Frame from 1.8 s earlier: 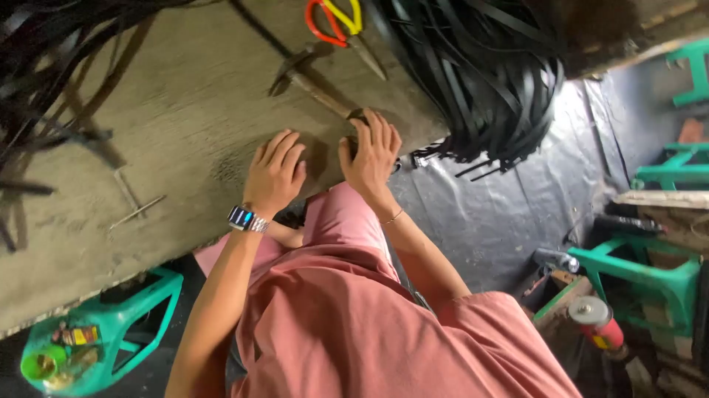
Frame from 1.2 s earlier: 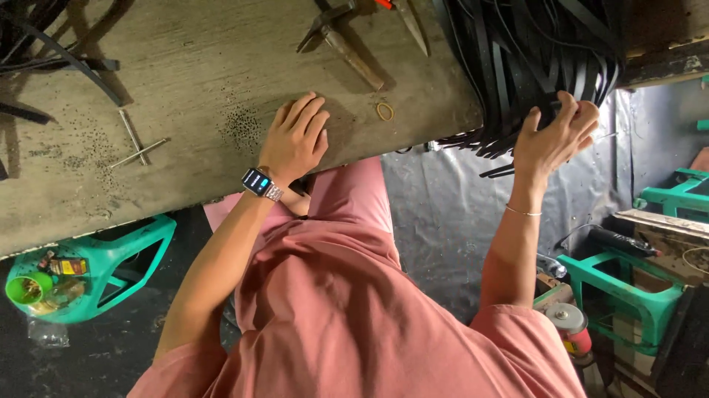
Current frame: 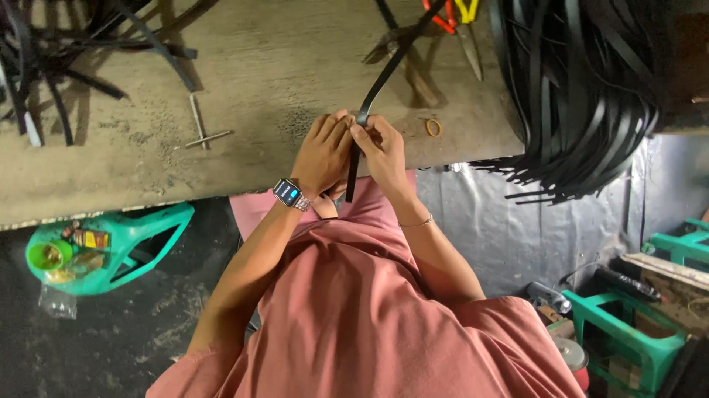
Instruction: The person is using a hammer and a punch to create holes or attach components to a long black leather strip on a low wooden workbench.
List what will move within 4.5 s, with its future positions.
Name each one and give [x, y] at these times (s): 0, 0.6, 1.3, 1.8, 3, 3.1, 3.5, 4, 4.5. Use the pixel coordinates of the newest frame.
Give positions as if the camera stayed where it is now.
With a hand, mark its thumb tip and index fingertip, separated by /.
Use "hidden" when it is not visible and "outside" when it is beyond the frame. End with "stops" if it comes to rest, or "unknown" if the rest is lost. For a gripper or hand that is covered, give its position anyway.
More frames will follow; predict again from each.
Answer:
long black leather strip: [390, 66] [287, 55] [285, 25] [290, 20] [274, 28] [273, 26] [281, 15] [272, 20] [270, 19]
thin metal punch: [208, 139] [208, 139] [208, 139] [208, 139] [208, 140] [207, 140] [231, 118] [220, 114] [207, 123]
left hand: [351, 139]/[356, 126] [267, 137]/[265, 120] [300, 132]/[291, 134] [307, 134]/[289, 125] [217, 140]/[211, 131] [214, 138]/[209, 134] [237, 118]/[232, 116] [207, 109]/[197, 99] [197, 128]/[188, 127]
right hand: [356, 128]/[358, 137] [261, 107]/[265, 109] [284, 94]/[286, 87] [294, 93]/[290, 80] [296, 132]/[289, 113] [294, 135]/[289, 114] [283, 143]/[288, 108] stops

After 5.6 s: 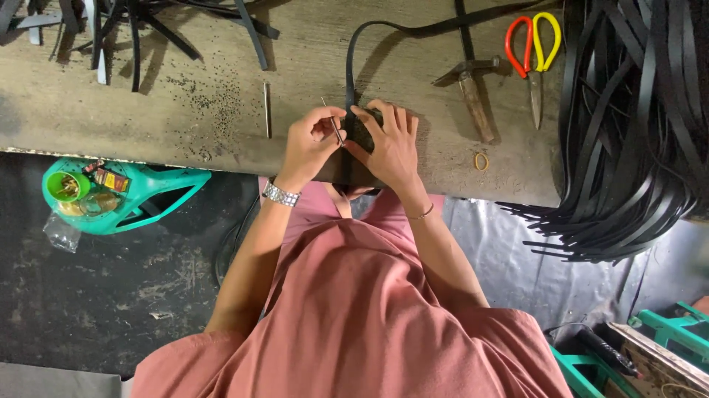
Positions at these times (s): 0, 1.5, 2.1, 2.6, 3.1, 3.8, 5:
long black leather strip: [371, 23] [374, 24] [375, 23] [375, 21] [374, 20] [376, 23] [358, 36]
wooden-handled hammer: [472, 96] [472, 96] [472, 96] [472, 96] [472, 96] [472, 96] [402, 124]
thin metal punch: [332, 121] [335, 110] [339, 109] [339, 106] [340, 106] [348, 109] [355, 109]
left hand: [343, 134]/[344, 113] [343, 109]/[339, 110] [347, 108]/[342, 108] [345, 105]/[341, 105] [347, 106]/[345, 109] [354, 112]/[354, 116] [361, 114]/[354, 121]
right hand: [342, 141]/[353, 110] [344, 153]/[356, 116] [347, 150]/[354, 113] [348, 150]/[354, 112] [348, 148]/[355, 112] [345, 152]/[358, 111] [392, 143]/[407, 149]

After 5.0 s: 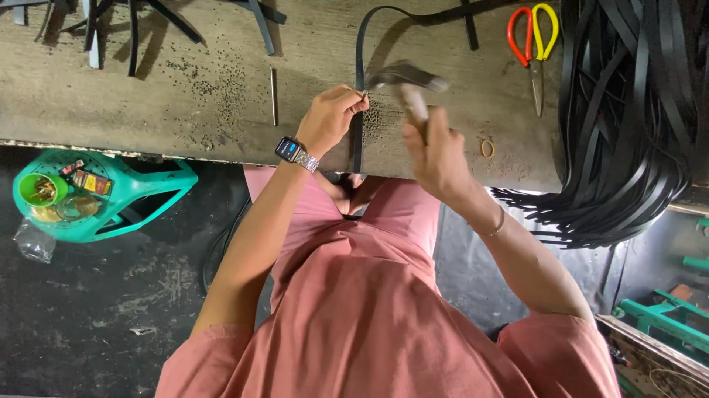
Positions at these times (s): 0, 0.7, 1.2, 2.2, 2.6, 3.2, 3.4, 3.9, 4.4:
long black leather strip: [378, 10] [378, 10] [378, 10] [378, 10] [378, 10] [378, 10] [377, 18] [377, 12] [379, 36]
wooden-handled hammer: [415, 106] [406, 114] [423, 111] [403, 115] [417, 107] [463, 109] stops
thin metal punch: [362, 96] [368, 100] [365, 97] [367, 103] [368, 101] [369, 100] [366, 99] [339, 74] [346, 97]
left hand: [368, 102]/[361, 109] [370, 105]/[363, 113] [372, 105]/[367, 109] [372, 105]/[364, 114] [375, 106]/[368, 111] [370, 105]/[367, 112] [369, 105]/[363, 106] [341, 69]/[347, 69] [349, 95]/[351, 98]
right hand: [406, 126]/[419, 134] [400, 133]/[414, 134] [412, 129]/[426, 132] [401, 134]/[414, 138] [415, 129]/[429, 146] [446, 124]/[463, 104] [367, 121]/[373, 113] [356, 124]/[360, 92] [351, 147]/[362, 107]

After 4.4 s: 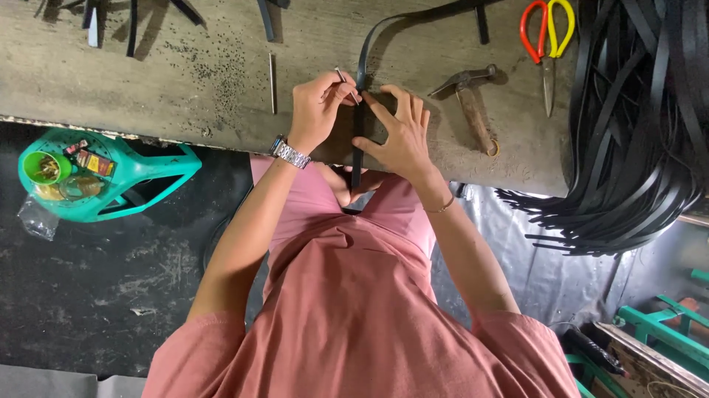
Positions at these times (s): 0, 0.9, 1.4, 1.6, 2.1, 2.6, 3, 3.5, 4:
wooden-handled hammer: [472, 106] [472, 106] [472, 106] [472, 106] [472, 105] [396, 115] [400, 116] [469, 110] [478, 102]
thin metal punch: [347, 85] [348, 89] [353, 92] [356, 93] [362, 100] stops
left hand: [350, 83]/[352, 87] [351, 86]/[354, 96] [359, 91]/[358, 97] [365, 96]/[359, 104] [367, 102]/[364, 108] [365, 103]/[353, 116] [370, 111]/[364, 117] [369, 111]/[364, 113] [370, 107]/[367, 99]
right hand: [351, 139]/[365, 97] [349, 141]/[365, 97] [349, 143]/[364, 97] [350, 143]/[365, 96] [465, 118]/[480, 113] [384, 135]/[403, 140] [394, 141]/[411, 141] [449, 135]/[460, 144] [404, 114]/[410, 98]

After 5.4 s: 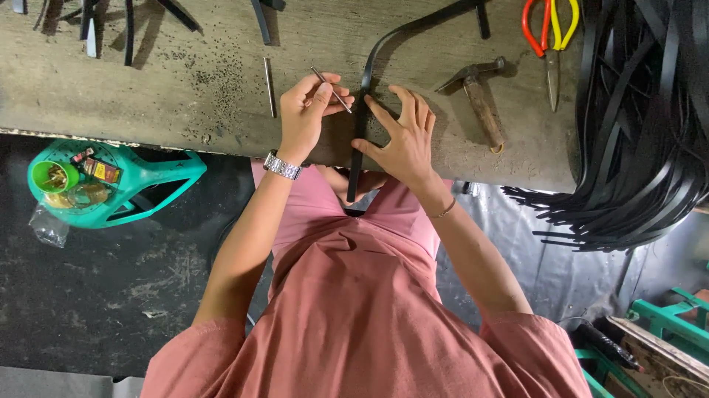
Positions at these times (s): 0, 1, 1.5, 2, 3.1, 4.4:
wooden-handled hammer: [479, 101] [479, 101] [479, 101] [462, 98] [423, 131] [496, 95]
thin metal punch: [332, 91] [349, 95] [361, 105] [363, 107] [361, 107] [335, 80]
left hand: [329, 85]/[340, 81] [355, 95]/[356, 100] [355, 107]/[367, 112] [356, 109]/[364, 110] [363, 110]/[359, 121] [338, 80]/[346, 77]
right hand: [351, 140]/[366, 100] [352, 146]/[363, 103] [382, 124]/[397, 85] [459, 114]/[470, 119] [417, 154]/[433, 168] [350, 122]/[358, 90]

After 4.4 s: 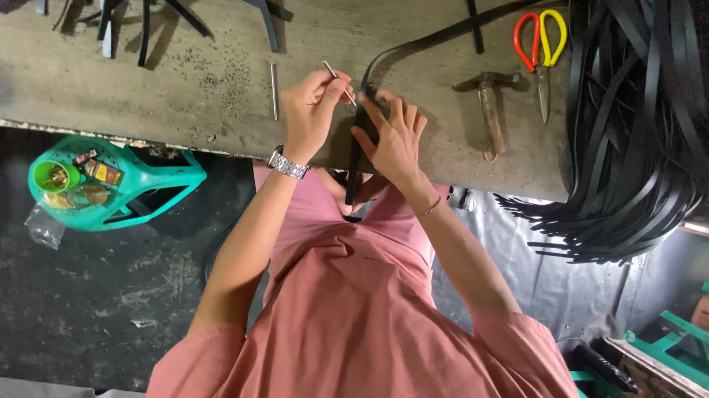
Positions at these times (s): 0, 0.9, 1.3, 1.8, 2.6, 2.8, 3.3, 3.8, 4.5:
wooden-handled hammer: [490, 107] [490, 107] [490, 107] [490, 107] [491, 105] [493, 100] [402, 130] [414, 124] [421, 127]
thin metal punch: [340, 83] [360, 102] [363, 103] [362, 102] [368, 109] [370, 109] [369, 112] [376, 118] [374, 116]
left hand: [343, 81]/[350, 81] [364, 102]/[368, 105] [367, 105]/[367, 112] [367, 105]/[369, 108] [371, 110]/[375, 117] [372, 111]/[375, 118] [371, 114]/[367, 122] [376, 121]/[373, 129] [377, 120]/[374, 121]
right hand: [352, 127]/[361, 96] [358, 147]/[373, 109] [359, 145]/[372, 106] [359, 146]/[372, 107] [483, 124]/[503, 113] [487, 116]/[502, 112] [399, 152]/[412, 144] [410, 149]/[425, 142] [419, 147]/[427, 149]

